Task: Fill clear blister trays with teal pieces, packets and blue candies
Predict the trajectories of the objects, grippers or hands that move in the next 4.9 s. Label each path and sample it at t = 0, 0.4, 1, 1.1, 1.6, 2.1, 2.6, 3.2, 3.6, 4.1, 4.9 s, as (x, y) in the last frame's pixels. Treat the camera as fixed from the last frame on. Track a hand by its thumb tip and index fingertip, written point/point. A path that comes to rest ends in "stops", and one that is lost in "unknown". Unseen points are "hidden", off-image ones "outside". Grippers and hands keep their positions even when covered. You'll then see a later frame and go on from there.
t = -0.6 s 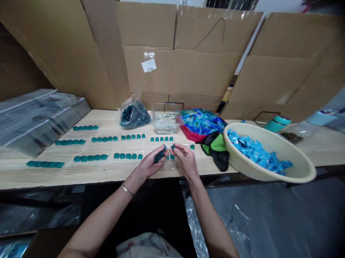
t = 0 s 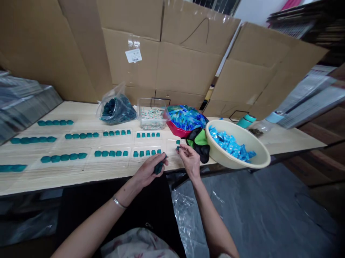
handful of teal pieces: (158, 168) (165, 164) (166, 166) (165, 166) (159, 168) (156, 167) (156, 167) (155, 167) (165, 156) (167, 153) (162, 155)
left hand: (165, 155)/(167, 160) (172, 154)/(173, 152) (174, 158)/(175, 158) (173, 157)/(174, 161) (166, 156)/(167, 162) (162, 156)/(164, 160) (162, 156)/(163, 161) (161, 157)/(162, 161) (170, 147)/(172, 151) (173, 144)/(174, 145) (167, 147)/(168, 149)
right hand: (180, 149)/(180, 145) (176, 151)/(174, 149) (181, 152)/(179, 148) (185, 149)/(183, 145) (181, 147)/(176, 145) (182, 145)/(177, 144) (183, 144)/(180, 142) (182, 145)/(179, 144) (183, 144)/(183, 140) (181, 147)/(181, 142) (182, 145)/(177, 145)

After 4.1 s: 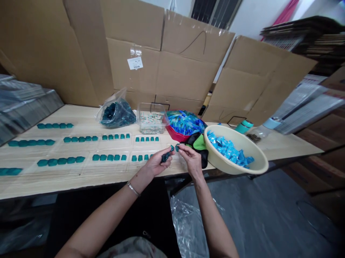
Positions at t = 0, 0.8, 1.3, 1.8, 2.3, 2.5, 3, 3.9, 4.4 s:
handful of teal pieces: (165, 157) (160, 160) (157, 161) (159, 164) (163, 169) (163, 171) (162, 168) (159, 161) (161, 158)
teal piece: (177, 149) (178, 149) (176, 148) (166, 151) (171, 157) (177, 155) stops
left hand: (171, 149)/(173, 150) (165, 152)/(167, 153) (162, 151)/(164, 154) (165, 152)/(166, 155) (170, 157)/(173, 156) (170, 159)/(172, 156) (169, 166)/(171, 166) (160, 150)/(164, 153) (170, 158)/(171, 156)
right hand: (180, 151)/(180, 147) (181, 150)/(176, 150) (176, 149)/(174, 144) (167, 153)/(166, 149) (174, 155)/(171, 154) (181, 157)/(180, 152) (180, 157)/(177, 156) (165, 163)/(164, 158) (170, 159)/(167, 154)

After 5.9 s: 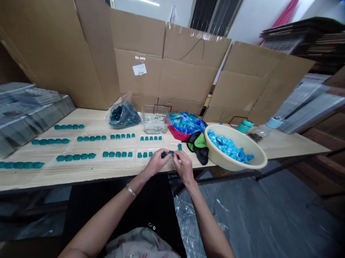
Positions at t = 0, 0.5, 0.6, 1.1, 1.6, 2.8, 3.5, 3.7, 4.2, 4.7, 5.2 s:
handful of teal pieces: (164, 155) (170, 157) (170, 158) (170, 159) (170, 161) hidden hidden hidden hidden hidden hidden
teal piece: (172, 153) (180, 154) (180, 151) stops
teal piece: hidden hidden hidden hidden hidden hidden (165, 161) (172, 153) (171, 157) (171, 157) (175, 160)
left hand: (170, 155)/(171, 152) (175, 159)/(176, 157) (175, 161)/(176, 161) (174, 162)/(174, 164) (178, 161)/(178, 160) (171, 167)/(172, 168) (166, 150)/(172, 159) (169, 153)/(171, 156) (169, 158)/(170, 154) (169, 157)/(172, 156) (173, 160)/(175, 160)
right hand: (175, 155)/(172, 153) (182, 154)/(181, 153) (186, 153)/(184, 152) (179, 162)/(178, 159) (181, 160)/(181, 156) (180, 157)/(177, 156) (169, 159)/(165, 154) (173, 156)/(172, 152) (175, 157)/(173, 155) (174, 159)/(171, 155) (178, 159)/(176, 155)

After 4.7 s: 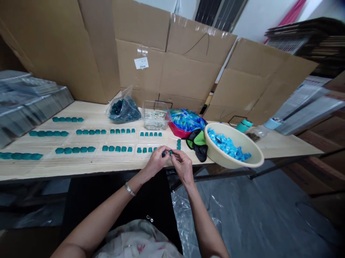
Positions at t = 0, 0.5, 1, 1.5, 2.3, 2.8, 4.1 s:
teal piece: (171, 153) (175, 155) (180, 155) stops
black and green cloth: (198, 143) (198, 143) (198, 143) (198, 143) (198, 143) (200, 140) (201, 192)
left hand: (169, 153)/(172, 152) (173, 156)/(175, 155) (171, 160)/(174, 162) (170, 149)/(173, 152) unknown
right hand: (174, 155)/(171, 151) (178, 155)/(176, 151) (183, 156)/(180, 154) (182, 159)/(178, 152) (192, 167)/(188, 162) (199, 149)/(200, 149) (206, 182)/(200, 175)

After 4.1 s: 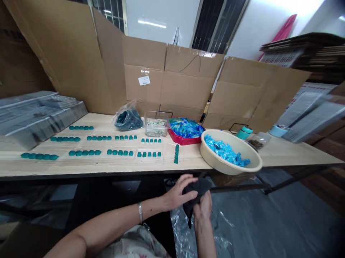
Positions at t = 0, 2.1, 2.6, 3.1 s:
empty clear blister tray: hidden hidden (6, 128) (53, 121)
left hand: (196, 195)/(199, 182) (1, 126)/outside (7, 130)/(5, 128) (44, 139)/(39, 131)

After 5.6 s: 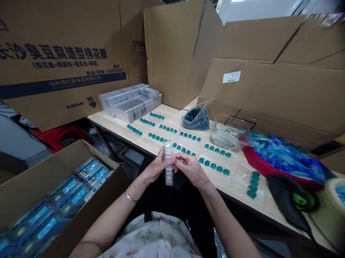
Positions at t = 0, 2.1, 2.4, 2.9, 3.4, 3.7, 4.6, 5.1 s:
empty clear blister tray: (169, 163) (148, 138) (152, 140) (159, 139) (158, 129) (173, 98) (167, 109) (167, 109)
right hand: (173, 160)/(171, 161) (156, 132)/(155, 135) (155, 133)/(155, 136) (161, 125)/(162, 130) (168, 121)/(168, 118) (177, 99)/(178, 94) (159, 118)/(157, 120) unknown

